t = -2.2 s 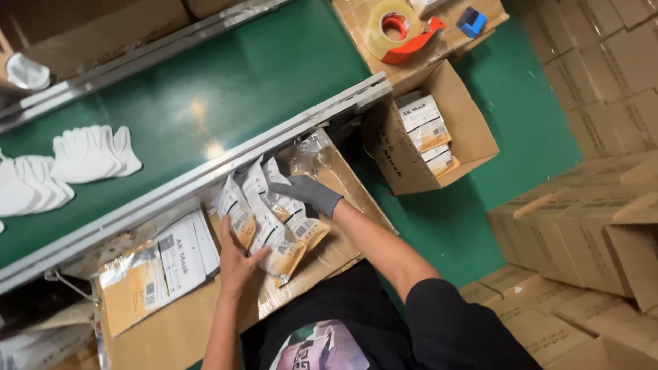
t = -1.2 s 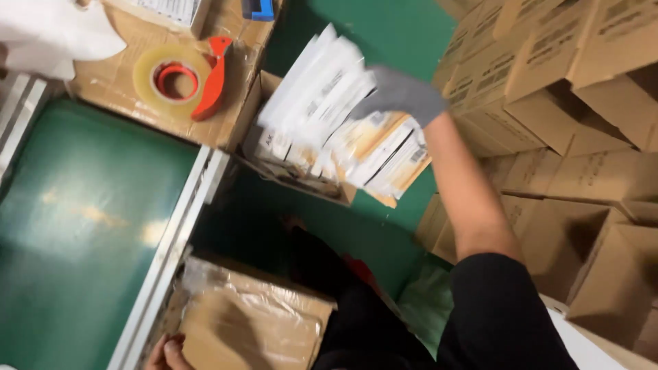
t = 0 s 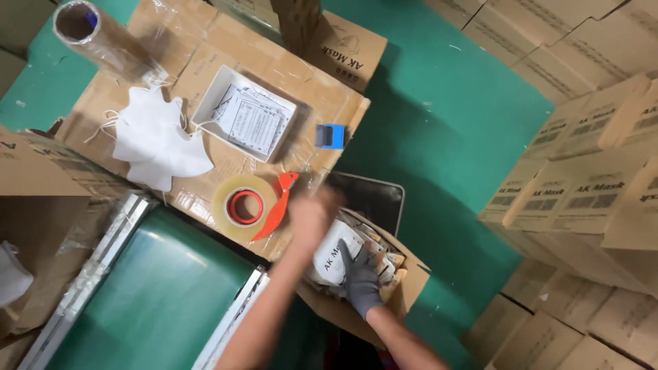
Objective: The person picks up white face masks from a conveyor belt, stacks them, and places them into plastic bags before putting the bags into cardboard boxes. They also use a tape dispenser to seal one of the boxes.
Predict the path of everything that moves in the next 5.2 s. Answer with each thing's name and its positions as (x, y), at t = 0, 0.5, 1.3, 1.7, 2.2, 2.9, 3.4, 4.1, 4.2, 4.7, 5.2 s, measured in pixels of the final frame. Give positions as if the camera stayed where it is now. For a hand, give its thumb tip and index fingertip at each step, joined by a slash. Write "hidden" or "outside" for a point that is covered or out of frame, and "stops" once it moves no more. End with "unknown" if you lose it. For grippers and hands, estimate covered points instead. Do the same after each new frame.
bunch of filled mask bags: (344, 257) (339, 260) (322, 257) (359, 297) stops
open cardboard box: (355, 272) (355, 272) (334, 269) (341, 267) (350, 264) (352, 296) stops
printed paper slip: (255, 121) (254, 117) (307, 236) hidden hidden hidden hidden hidden hidden hidden hidden
left hand: (330, 201)/(326, 200) (244, 120)/(242, 122) (284, 242)/(284, 234) (339, 271)/(326, 245) (325, 297)/(318, 265) outside outside outside outside outside outside
right hand: (333, 291)/(346, 242) (353, 285)/(341, 247) (322, 261)/(324, 238) (343, 263)/(340, 240) (336, 265)/(331, 243) outside outside outside outside outside outside

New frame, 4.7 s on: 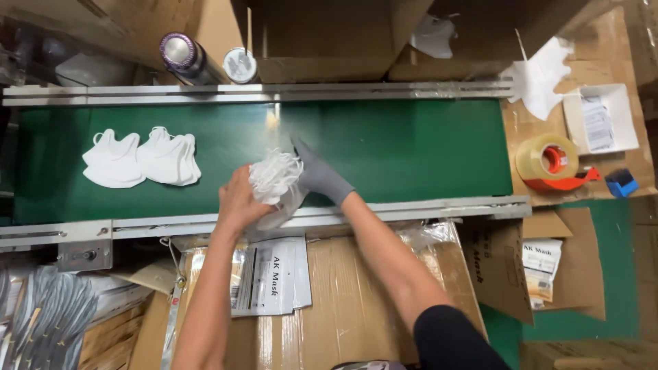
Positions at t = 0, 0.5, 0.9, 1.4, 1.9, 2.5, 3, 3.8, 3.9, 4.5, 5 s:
stack of white face masks: (276, 182) (269, 191) (314, 145) (320, 236) (344, 248) (290, 282) (313, 272) hidden hidden hidden hidden
AK Mask plastic bag: (252, 277) (252, 277) (252, 277) (252, 277) (249, 274) (236, 301) (265, 288) (318, 262) (318, 269) (347, 321) (365, 265)
left hand: (279, 197)/(258, 167) (271, 212)/(234, 172) (267, 255)/(259, 253) (291, 264)/(290, 265) (286, 269)/(287, 268) (306, 302)/(299, 289) (304, 293)/(302, 292) (331, 309)/(325, 299) (322, 309)/(318, 296) (335, 322)/(326, 321) (333, 250)/(330, 251)
right hand: (285, 191)/(288, 145) (286, 201)/(282, 160) (306, 184)/(305, 156) (324, 245)/(330, 219) (350, 261)/(355, 234) (302, 286)/(292, 277) (320, 278)/(335, 259) (335, 268)/(331, 248) (325, 299)/(321, 274) (330, 329)/(338, 319) (384, 283)/(386, 259)

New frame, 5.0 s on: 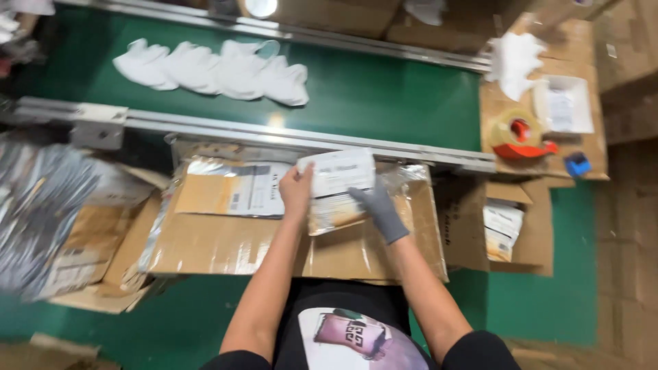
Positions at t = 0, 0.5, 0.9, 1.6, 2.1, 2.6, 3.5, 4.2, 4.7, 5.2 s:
AK Mask plastic bag: (337, 189) (350, 181) stops
stack of white face masks: (285, 82) (285, 82) (285, 82) outside outside outside outside outside (202, 1) (214, 44)
AK Mask plastic bag: hidden (233, 196) (233, 196) (233, 196) (233, 196) (233, 196) (233, 196) (233, 196) (228, 195) (229, 164)
left hand: (310, 166)/(308, 170) (204, 202)/(204, 202) (256, 138)/(252, 138) (288, 93)/(271, 87) (290, 76)/(269, 62) (227, 70)/(195, 44) (235, 91)/(224, 81) (251, 186)/(251, 188) (244, 183)/(245, 184) (240, 159)/(238, 158)
right hand: (351, 189)/(356, 177) (265, 221)/(261, 201) (258, 227)/(258, 218) (313, 85)/(325, 82) (346, 76)/(348, 69) (321, 67)/(326, 57) (258, 98)/(260, 72) (285, 103)/(293, 87) (285, 141)/(292, 133) (272, 155)/(273, 145)

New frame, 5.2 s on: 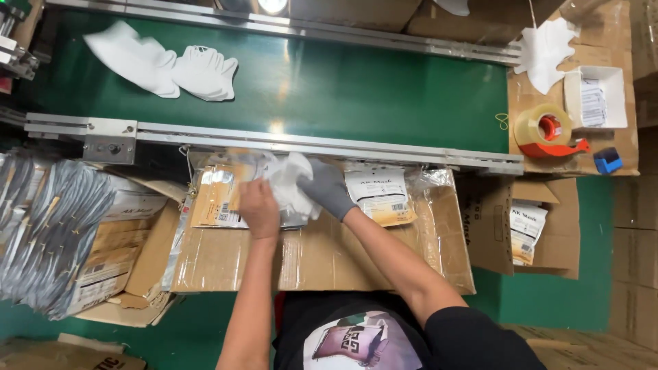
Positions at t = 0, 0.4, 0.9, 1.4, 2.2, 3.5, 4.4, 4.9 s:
stack of white face masks: (291, 185) (318, 183) hidden hidden hidden hidden hidden hidden
AK Mask plastic bag: (252, 180) (319, 128) (317, 179) (322, 209) (375, 225) stops
stack of white face masks: (206, 73) (206, 73) (206, 73) (206, 73) (206, 73) (293, 60) (355, 126) (348, 124)
left hand: (265, 182)/(263, 180) (306, 180)/(294, 176) (304, 201)/(300, 203) (305, 177)/(302, 176) (330, 200)/(327, 193) (288, 66)/(282, 54) (298, 116)/(278, 103) (296, 119)/(279, 106)
right hand: (299, 177)/(299, 165) (335, 163)/(333, 156) (327, 187)/(326, 170) (324, 197)/(332, 195) (409, 211)/(409, 210) (300, 55)/(302, 51) (360, 126)/(372, 113) (353, 121)/(366, 107)

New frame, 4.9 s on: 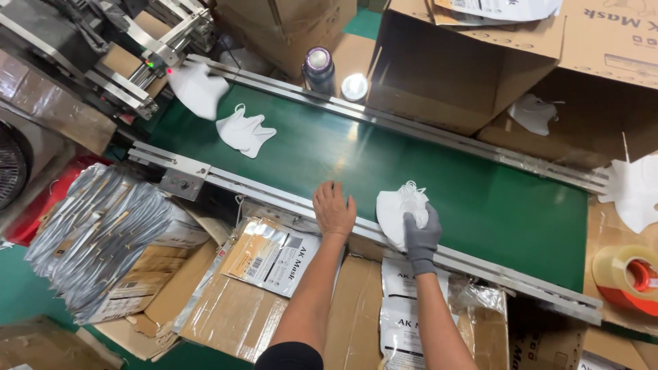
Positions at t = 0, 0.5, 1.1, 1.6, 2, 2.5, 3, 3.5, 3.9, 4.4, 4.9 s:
stack of white face masks: (401, 215) (403, 207) (381, 165) (394, 97) (356, 109) (346, 156) (432, 98) (283, 245) (282, 263) (302, 280) (328, 327)
AK Mask plastic bag: (269, 257) (269, 257) (269, 257) (269, 257) (269, 257) (269, 257) (269, 257) (283, 257) (281, 258) (279, 259) (295, 257)
left hand: (351, 198)/(338, 183) (351, 196)/(340, 182) (352, 195)/(343, 181) (294, 147)/(276, 142) (331, 179)/(321, 163) (325, 206)/(303, 171) (292, 258)/(291, 256) (303, 257)/(304, 258) (309, 264)/(306, 257) (306, 258)/(304, 255) (310, 268)/(309, 267)
right hand: (408, 214)/(424, 202) (408, 212)/(424, 201) (409, 212)/(424, 202) (425, 193)/(443, 179) (355, 172)/(362, 144) (335, 205)/(346, 178) (344, 207)/(352, 183) (357, 230)/(365, 215) (352, 241)/(361, 230) (336, 242)/(337, 232) (335, 267)/(343, 258)

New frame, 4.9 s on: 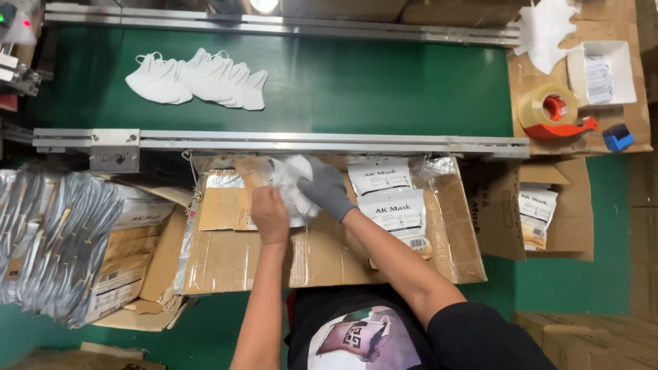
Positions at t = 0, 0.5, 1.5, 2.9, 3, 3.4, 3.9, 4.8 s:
stack of white face masks: (294, 185) (301, 214) hidden hidden hidden hidden hidden hidden
AK Mask plastic bag: (257, 185) (274, 164) (320, 222) (371, 192) stops
stack of white face masks: (226, 81) (226, 81) (226, 81) (226, 81) (226, 81) (250, 69) (291, 57) (343, 88)
left hand: (275, 190)/(273, 189) (281, 178)/(271, 162) (300, 185)/(296, 185) (327, 113)/(325, 110) (264, 82)/(263, 79) (226, 76)/(201, 79) (275, 74)/(262, 59) (263, 112)/(268, 115)
right hand: (298, 182)/(302, 173) (322, 177)/(326, 160) (318, 196)/(330, 197) (349, 120)/(353, 128) (346, 91)/(348, 103) (256, 68)/(264, 65) (303, 61)/(305, 52) (350, 93)/(353, 77)

